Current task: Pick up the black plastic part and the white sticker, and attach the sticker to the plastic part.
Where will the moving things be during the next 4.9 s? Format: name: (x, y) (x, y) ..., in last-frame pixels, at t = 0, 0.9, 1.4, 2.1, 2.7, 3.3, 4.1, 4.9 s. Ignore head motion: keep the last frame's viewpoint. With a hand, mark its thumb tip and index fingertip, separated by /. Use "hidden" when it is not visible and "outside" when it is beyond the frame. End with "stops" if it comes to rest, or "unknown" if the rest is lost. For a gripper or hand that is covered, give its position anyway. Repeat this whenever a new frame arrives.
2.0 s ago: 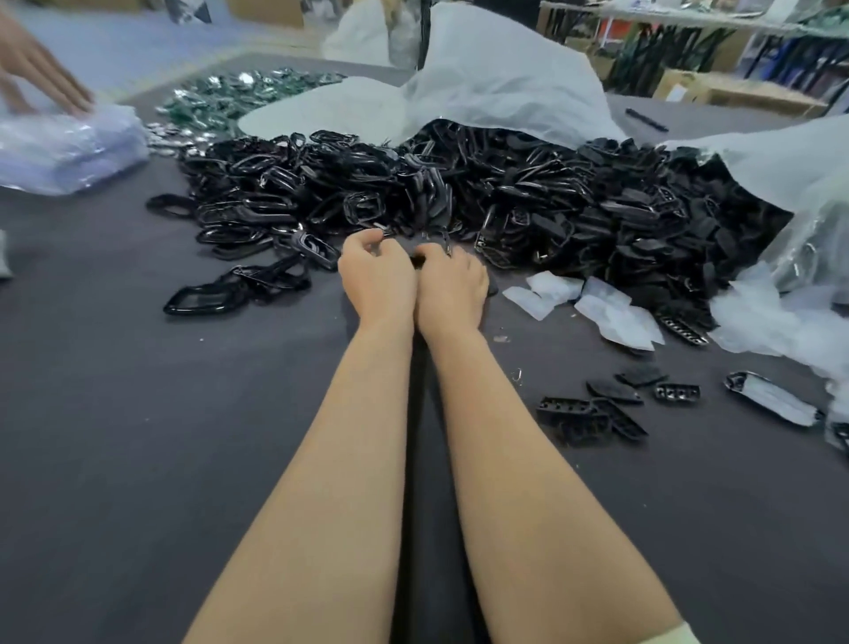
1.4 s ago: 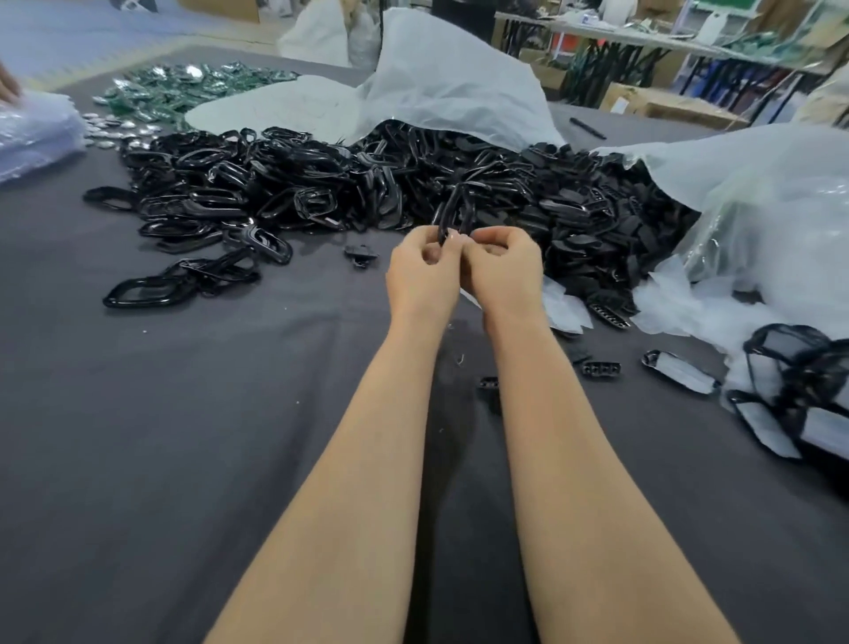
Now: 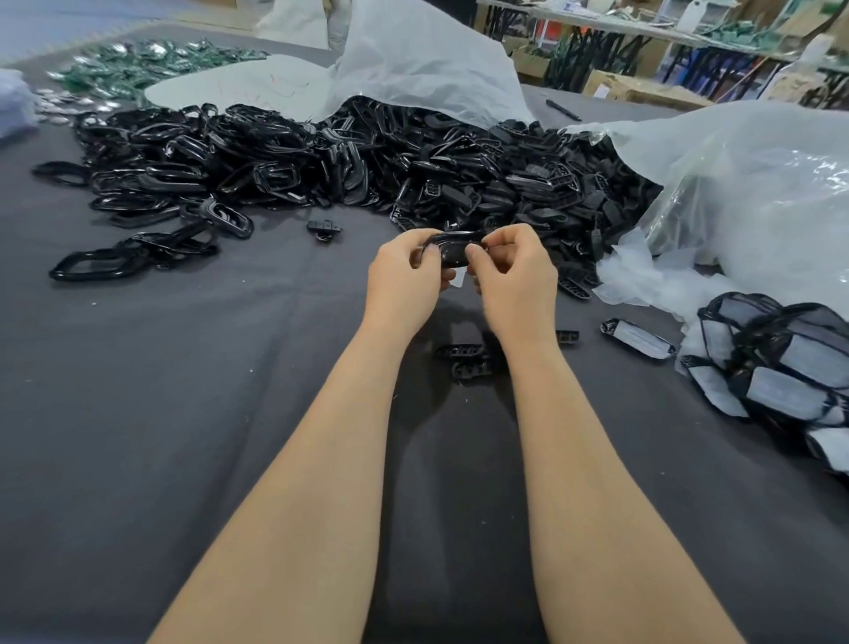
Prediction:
black oval plastic part: (452, 247) (454, 252) (394, 218) (400, 219) (407, 223) (425, 232) (426, 233) (465, 236)
white translucent sticker: (458, 277) (458, 277) (429, 270) (462, 237) (475, 243) (499, 218) (458, 244) (466, 240)
left hand: (428, 245)/(447, 233) (436, 247)/(431, 239) (374, 224)/(368, 221) (381, 224)/(376, 222) (388, 227)/(382, 225) (405, 235)/(403, 225) (410, 232)/(407, 219) (455, 240)/(454, 229)
right hand: (469, 244)/(483, 245) (476, 243)/(479, 250) (437, 284)/(424, 274) (471, 254)/(459, 235) (472, 250)/(466, 230) (495, 233)/(514, 214) (477, 235)/(478, 216) (485, 231)/(486, 235)

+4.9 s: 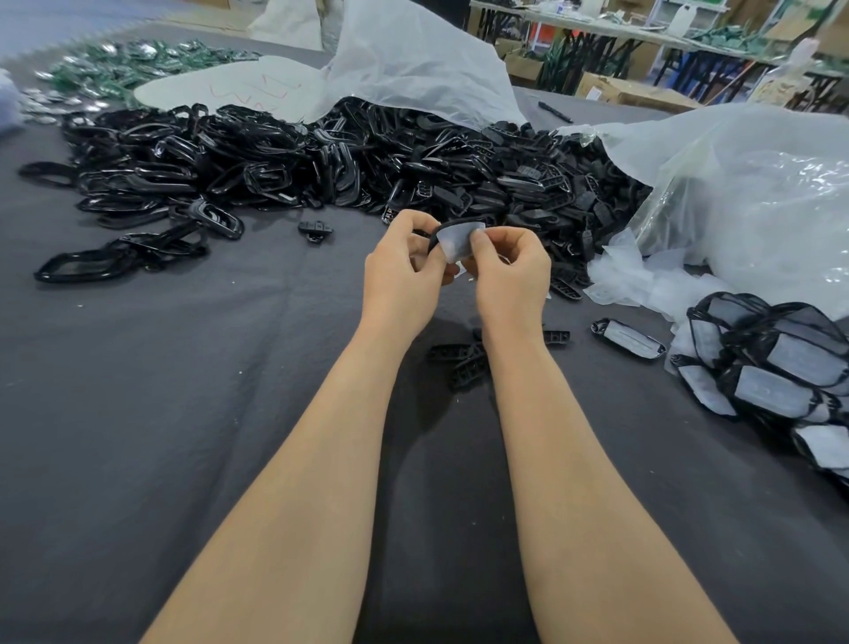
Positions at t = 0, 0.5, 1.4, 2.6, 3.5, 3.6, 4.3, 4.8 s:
black oval plastic part: (456, 236) (463, 239) (463, 245) (450, 247) (449, 250) (450, 251) (441, 253) (454, 252)
white translucent sticker: (459, 240) (463, 242) (461, 246) (452, 247) (449, 250) (450, 251) (442, 254) (454, 252)
left hand: (447, 240)/(445, 229) (447, 243)/(448, 232) (432, 240)/(446, 230) (436, 246)/(432, 234) (435, 242)/(441, 235) (435, 244)/(439, 235) (424, 246)/(437, 234) (440, 246)/(447, 237)
right hand: (477, 231)/(477, 235) (479, 237)/(485, 230) (481, 241)/(477, 243) (473, 252)/(464, 248) (464, 249)/(460, 247) (466, 248)/(459, 247) (463, 246)/(448, 249) (476, 238)/(478, 238)

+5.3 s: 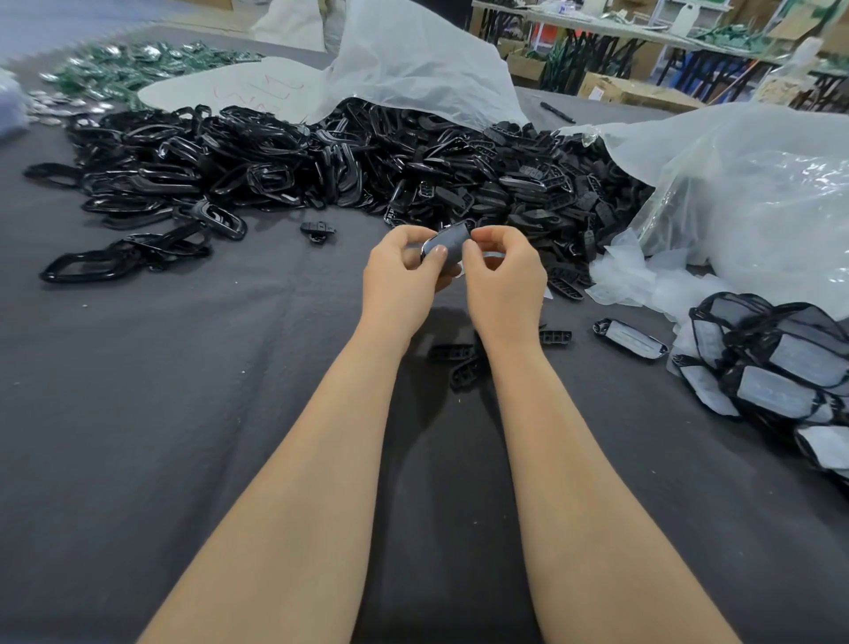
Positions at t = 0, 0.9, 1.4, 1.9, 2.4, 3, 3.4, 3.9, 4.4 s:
white translucent sticker: (447, 244) (445, 242) (452, 242) (454, 242) (476, 254) (464, 267) (501, 235) (442, 239) (449, 239)
left hand: (439, 246)/(440, 232) (442, 245)/(440, 234) (444, 250)/(452, 240) (424, 246)/(432, 238) (416, 239)/(428, 228) (428, 245)/(430, 229) (415, 244)/(414, 228) (437, 243)/(439, 231) (436, 241)/(441, 228)
right hand: (475, 238)/(471, 231) (465, 236)/(470, 237) (470, 241)/(478, 236) (479, 235)/(482, 234) (500, 254)/(478, 244) (473, 234)/(464, 244) (510, 240)/(526, 221) (461, 235)/(462, 232) (471, 241)/(466, 238)

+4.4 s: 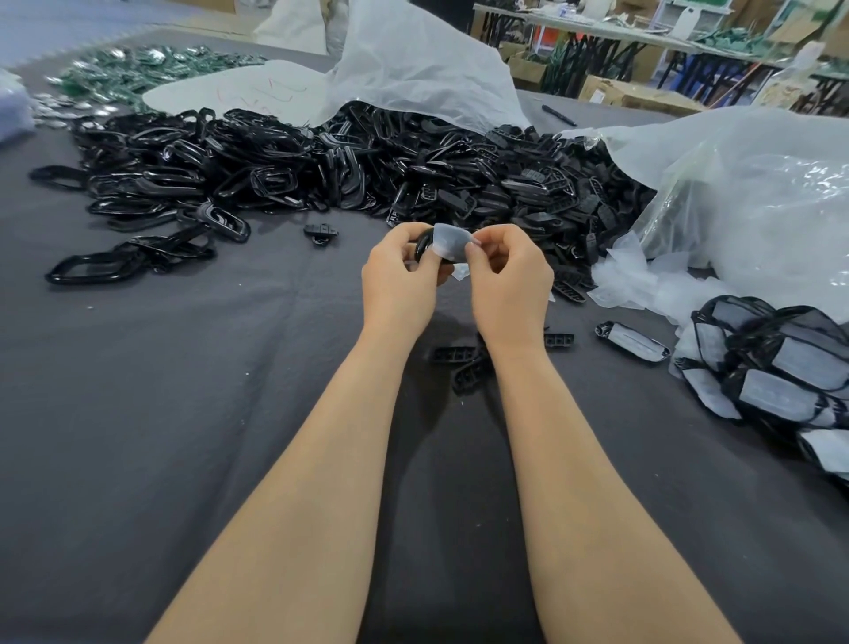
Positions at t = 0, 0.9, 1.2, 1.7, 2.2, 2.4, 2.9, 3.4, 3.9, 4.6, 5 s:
black oval plastic part: (440, 244) (435, 235) (432, 235) (438, 232) (436, 230) (441, 225) (450, 228) (465, 245) (470, 247) (454, 257) (449, 260)
white translucent sticker: (451, 242) (525, 208) (432, 243) (443, 272) (446, 273) (452, 271) (447, 249) (465, 248) (468, 248) (457, 257) (451, 260)
left hand: (438, 243)/(443, 230) (418, 242)/(413, 227) (427, 250)/(419, 227) (421, 234)/(421, 222) (408, 233)/(411, 221) (400, 234)/(408, 225) (412, 234)/(426, 226) (433, 240)/(445, 231) (435, 241)/(450, 233) (450, 255)/(444, 246) (455, 261)/(461, 255)
right hand: (473, 243)/(468, 241) (532, 227)/(540, 221) (455, 243)/(454, 239) (455, 262)/(458, 261) (468, 266)/(464, 261) (473, 266)/(469, 260) (467, 242)/(466, 238) (488, 239)/(490, 240) (487, 241)/(504, 236) (474, 252)/(477, 246) (470, 259)/(468, 251)

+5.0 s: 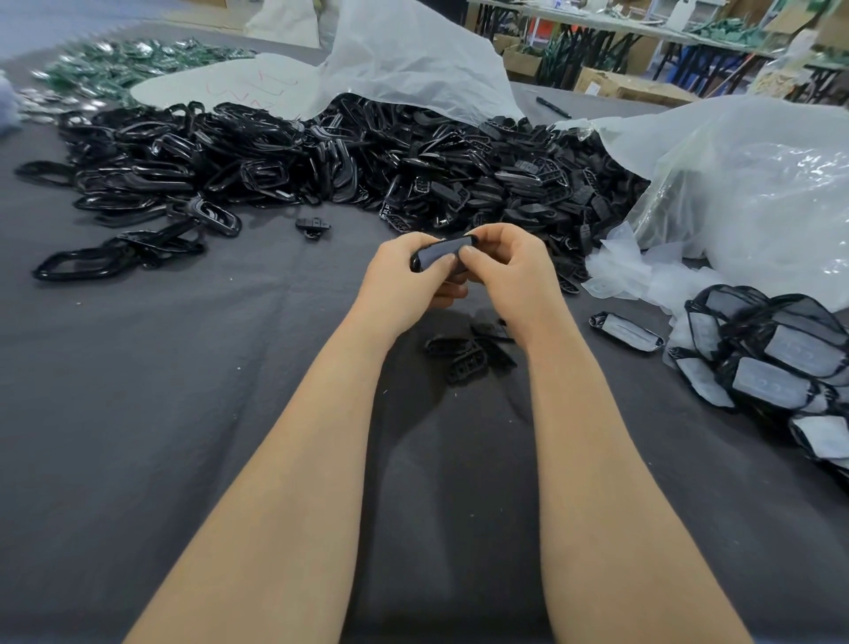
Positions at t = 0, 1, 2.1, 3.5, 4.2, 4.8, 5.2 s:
black oval plastic part: (443, 252) (429, 237) (428, 234) (432, 247) (436, 245) (439, 250) (445, 243)
white translucent sticker: (444, 252) (429, 237) (427, 235) (429, 248) (433, 246) (440, 250) (448, 242)
left hand: (449, 253)/(455, 247) (436, 230)/(440, 221) (430, 229)/(441, 218) (442, 241)/(447, 241) (440, 237)/(452, 240) (435, 238)/(450, 239) (440, 239)/(433, 231)
right hand: (464, 251)/(462, 243) (455, 232)/(455, 217) (452, 228)/(448, 224) (451, 244)/(442, 251) (453, 238)/(442, 236) (458, 240)/(443, 244) (468, 239)/(457, 253)

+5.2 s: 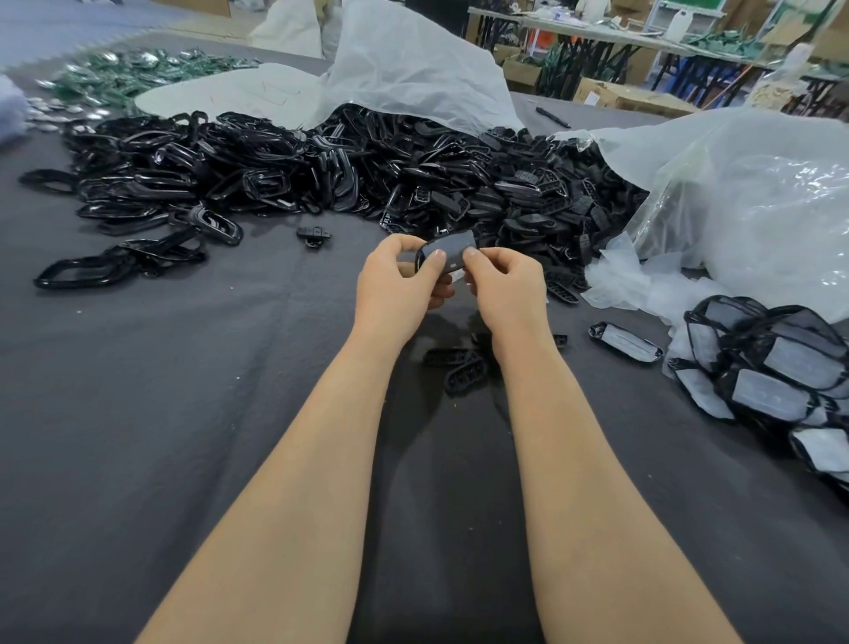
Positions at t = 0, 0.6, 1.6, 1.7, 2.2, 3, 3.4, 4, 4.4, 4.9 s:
black oval plastic part: (444, 252) (451, 253) (444, 254) (445, 256) (453, 260) (821, 338) (839, 332) (804, 323) hidden hidden
white translucent sticker: (447, 252) (453, 253) (445, 254) (447, 256) (454, 260) (820, 342) (839, 337) (804, 326) hidden hidden
left hand: (439, 249)/(432, 241) (440, 261)/(439, 244) (429, 263)/(430, 245) (430, 264)/(429, 245) (430, 265)/(434, 247) (786, 303)/(766, 295) (796, 304)/(764, 290) (367, 218)/(371, 207) (239, 200)/(232, 185) (250, 189)/(264, 195)
right hand: (467, 249)/(456, 263) (464, 256)/(463, 252) (465, 259)/(459, 254) (472, 259)/(462, 257) (480, 251)/(475, 253) outside outside (404, 242)/(392, 237) (273, 227)/(264, 208) (264, 221)/(240, 203)

